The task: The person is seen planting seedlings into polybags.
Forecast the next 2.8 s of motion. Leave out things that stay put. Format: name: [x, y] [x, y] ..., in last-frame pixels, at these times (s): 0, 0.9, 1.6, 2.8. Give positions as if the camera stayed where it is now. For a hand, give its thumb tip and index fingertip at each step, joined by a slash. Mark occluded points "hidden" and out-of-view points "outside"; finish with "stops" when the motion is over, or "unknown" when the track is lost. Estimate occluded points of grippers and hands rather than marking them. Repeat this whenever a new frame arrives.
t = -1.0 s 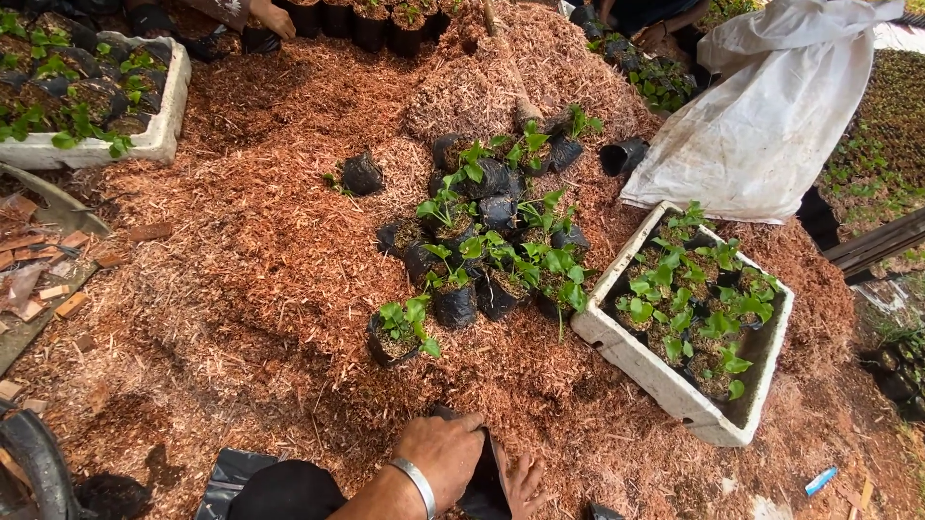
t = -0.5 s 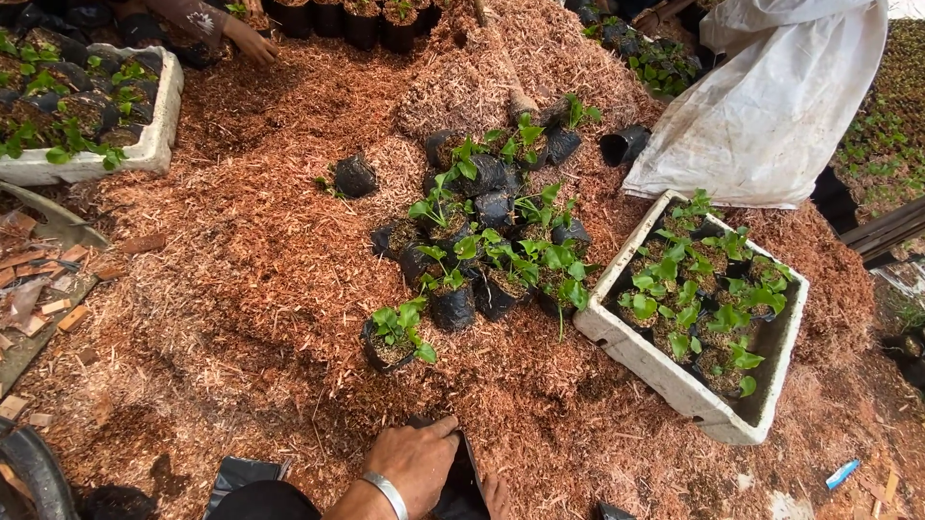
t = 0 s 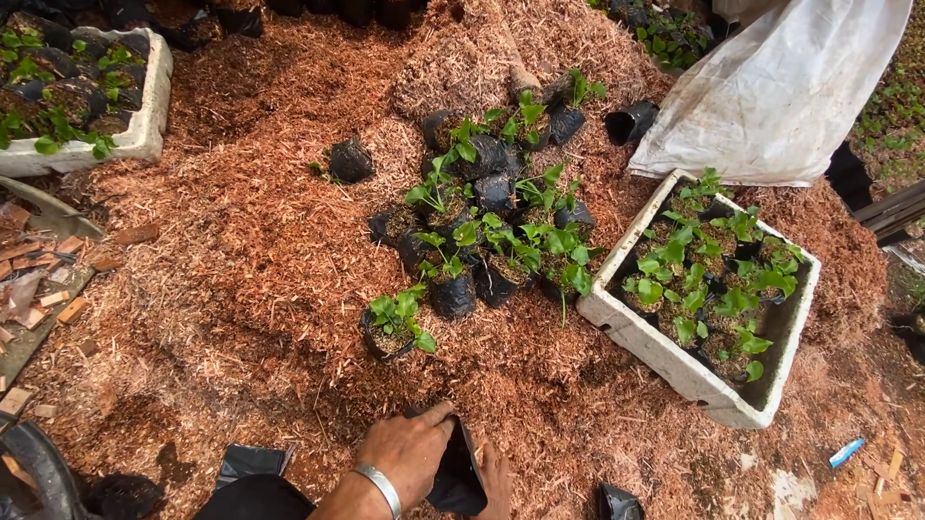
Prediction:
black plastic polybag: [457, 469] [466, 445] [471, 444] [485, 447]
left hand: [416, 454]/[444, 432] [424, 451]/[453, 405] [471, 498]/[469, 447] [496, 488]/[486, 431]
right hand: [461, 509]/[466, 479] [543, 440]/[554, 411] [494, 451]/[490, 434] [490, 454]/[476, 460]

